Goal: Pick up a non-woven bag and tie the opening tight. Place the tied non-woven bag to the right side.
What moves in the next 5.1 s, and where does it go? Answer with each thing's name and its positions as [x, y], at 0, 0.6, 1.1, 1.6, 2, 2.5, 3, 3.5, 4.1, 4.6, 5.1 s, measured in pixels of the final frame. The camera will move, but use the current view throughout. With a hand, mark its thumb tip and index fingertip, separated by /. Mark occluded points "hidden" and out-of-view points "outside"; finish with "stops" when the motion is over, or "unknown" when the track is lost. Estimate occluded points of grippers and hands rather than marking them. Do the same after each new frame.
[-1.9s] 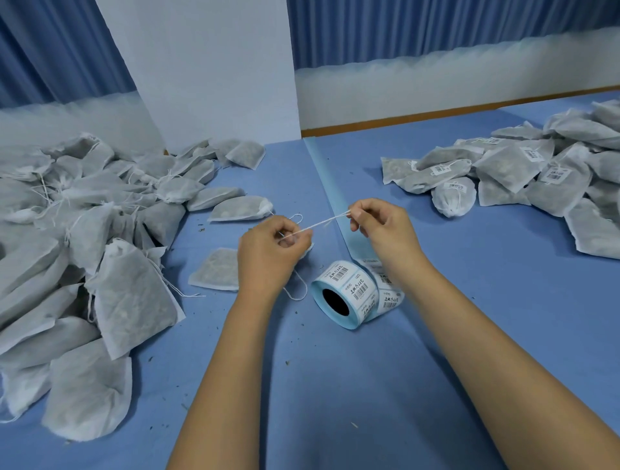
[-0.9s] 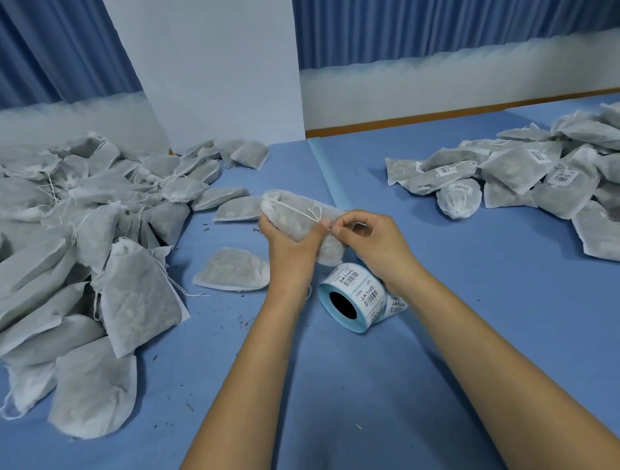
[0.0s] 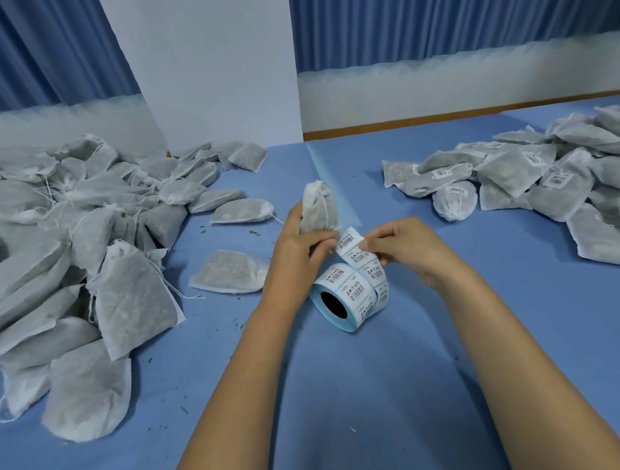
white non-woven drawstring bag: [319, 211] [307, 213] [311, 207] [298, 215] [313, 208] [323, 211] [319, 221] [395, 179] [563, 150] [560, 215] [560, 215]
white non-woven drawstring bag: [230, 272] [230, 272] [230, 272] [230, 272] [230, 272] [230, 272] [230, 272] [230, 272] [230, 272] [230, 272] [211, 271]
white barcode sticker: [350, 241] [330, 237] [334, 226] [351, 204] [324, 223] [332, 223] [327, 229] [401, 187] [588, 133] [554, 215] [554, 215]
left hand: [332, 239]/[333, 227] [316, 234]/[322, 231] [325, 229]/[323, 222] [308, 227]/[315, 215] [330, 233]/[328, 203] [332, 226]/[328, 197] [320, 218]/[285, 181] [410, 164]/[395, 183] [525, 168]/[506, 173] [478, 196]/[486, 190] [271, 268]/[286, 272]
right hand: [360, 248]/[357, 249] [356, 246]/[351, 244] [334, 217]/[331, 245] [365, 206]/[361, 220] [332, 225]/[332, 235] [333, 227]/[341, 241] [328, 228]/[337, 227] [419, 188]/[416, 199] [585, 167]/[573, 165] [458, 207]/[450, 193] [358, 242]/[356, 240]

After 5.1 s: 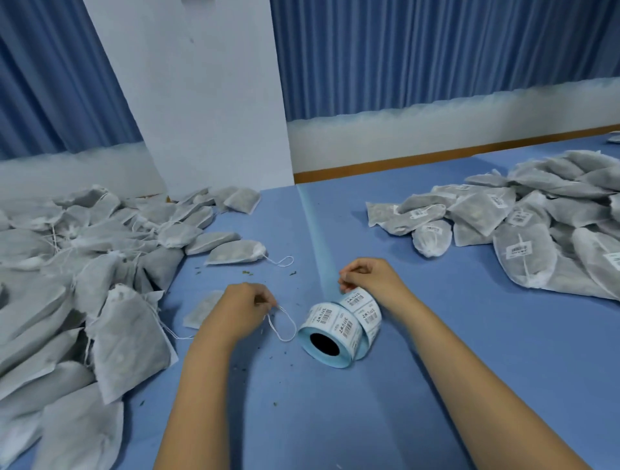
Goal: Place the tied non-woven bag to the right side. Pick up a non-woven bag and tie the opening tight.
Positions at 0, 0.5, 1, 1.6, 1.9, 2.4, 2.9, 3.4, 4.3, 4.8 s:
white non-woven drawstring bag: [205, 311] [220, 318] [244, 321] [285, 318] [296, 312] [294, 304] [297, 318] [297, 325] [286, 325] [264, 294]
left hand: [262, 307]/[276, 311] [282, 284]/[286, 288] [310, 276]/[316, 280] [299, 273]/[308, 283] [297, 264]/[308, 255] [322, 290]/[327, 290] [308, 274]/[314, 278] [307, 274]/[315, 283] [298, 277]/[306, 269] [254, 269]/[255, 270]
right hand: [344, 280]/[341, 278] [345, 250]/[337, 265] [311, 284]/[307, 280] [334, 265]/[331, 265] [323, 276]/[323, 277] [318, 275]/[316, 279] [309, 283]/[312, 289] [307, 279]/[316, 280] [342, 253]/[339, 259] [332, 252]/[329, 258]

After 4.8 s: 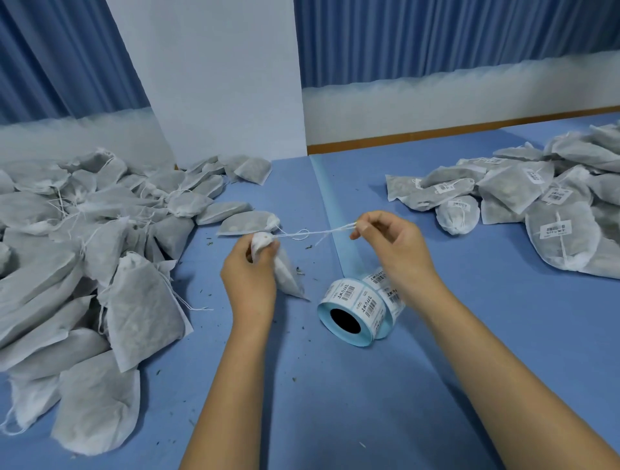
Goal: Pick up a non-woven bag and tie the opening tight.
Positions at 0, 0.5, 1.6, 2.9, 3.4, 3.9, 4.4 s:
white non-woven drawstring bag: [281, 266] [290, 243] [308, 223] [293, 218] [251, 206] [312, 209] [317, 216]
roll of barcode labels: [352, 312] [352, 312] [351, 312] [325, 307] [306, 303] [320, 302] [262, 283]
white barcode sticker: hidden hidden [373, 266] [315, 246] [286, 225] [334, 232] [340, 249]
left hand: [271, 240]/[273, 241] [259, 228]/[258, 201] [314, 248]/[327, 242] [295, 244]/[301, 244] [271, 231]/[277, 231] [315, 232]/[324, 234] [323, 247]/[331, 245]
right hand: [357, 224]/[355, 230] [329, 246]/[328, 253] [372, 278]/[372, 282] [339, 264]/[339, 262] [311, 294]/[305, 275] [316, 284]/[325, 263] [343, 241]/[347, 228]

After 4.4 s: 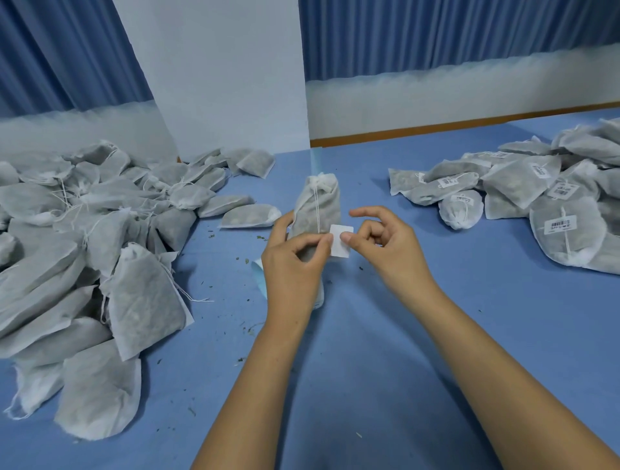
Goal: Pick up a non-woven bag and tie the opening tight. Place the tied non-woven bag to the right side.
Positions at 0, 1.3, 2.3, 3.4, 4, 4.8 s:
white non-woven drawstring bag: [318, 208] [338, 219] [338, 222] [452, 190] stops
white non-woven drawstring bag: [250, 216] [250, 216] [250, 216] [250, 216] [254, 209] [236, 165]
white barcode sticker: [340, 241] [338, 242] [336, 239] hidden [435, 189] [435, 189]
left hand: [323, 239]/[331, 238] [346, 254]/[340, 213] [324, 229]/[289, 195] [462, 212]/[448, 199] [265, 223]/[277, 217] [246, 182]/[253, 180]
right hand: [343, 234]/[347, 221] [338, 239]/[343, 234] [345, 229]/[346, 231] [463, 224]/[471, 221] [375, 249]/[371, 254] [367, 252]/[362, 257]

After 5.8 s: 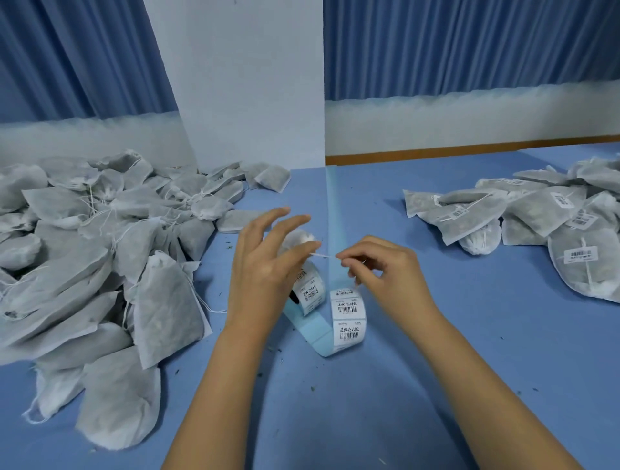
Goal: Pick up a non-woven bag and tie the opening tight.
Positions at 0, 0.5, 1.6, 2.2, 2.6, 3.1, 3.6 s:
white non-woven drawstring bag: [296, 242] [268, 332] [291, 323] [299, 321] [292, 332] [285, 336] [274, 286]
left hand: [299, 242]/[309, 239] [302, 269]/[312, 278] [325, 262]/[328, 266] [324, 264]/[332, 268] [324, 257]/[335, 273] [311, 267]/[328, 272] [262, 256]/[278, 221]
right hand: [347, 259]/[340, 259] [370, 246]/[365, 246] [331, 262]/[329, 266] [324, 269]/[330, 268] [329, 261]/[338, 268] [361, 243]/[356, 250] [363, 235]/[355, 242]

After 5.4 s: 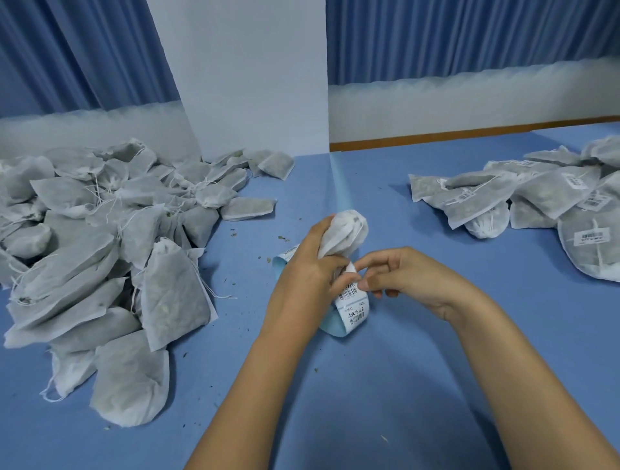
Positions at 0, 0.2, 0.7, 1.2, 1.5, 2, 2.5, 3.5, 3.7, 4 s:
white non-woven drawstring bag: [342, 237] [344, 245] [306, 225] [324, 228] [320, 228] [325, 236] [334, 239] [408, 240] [483, 266] [571, 195]
white barcode sticker: [347, 274] [346, 279] [330, 256] [346, 253] [350, 253] [335, 248] [340, 254] [409, 245] [489, 264] hidden
left hand: [353, 269]/[347, 261] [356, 276]/[351, 271] [319, 246]/[328, 243] [331, 244]/[333, 238] [342, 250]/[334, 239] [346, 257]/[347, 219] [353, 265]/[351, 218] [403, 240]/[416, 218] [455, 263]/[456, 238] [555, 218]/[537, 188]
right hand: [358, 288]/[347, 277] [358, 290]/[349, 283] [360, 291]/[360, 286] [347, 229]/[341, 266] [357, 245]/[359, 267] [341, 244]/[349, 264] [336, 252]/[359, 270] [409, 256]/[409, 260] [491, 273]/[493, 281] [587, 215]/[583, 211]

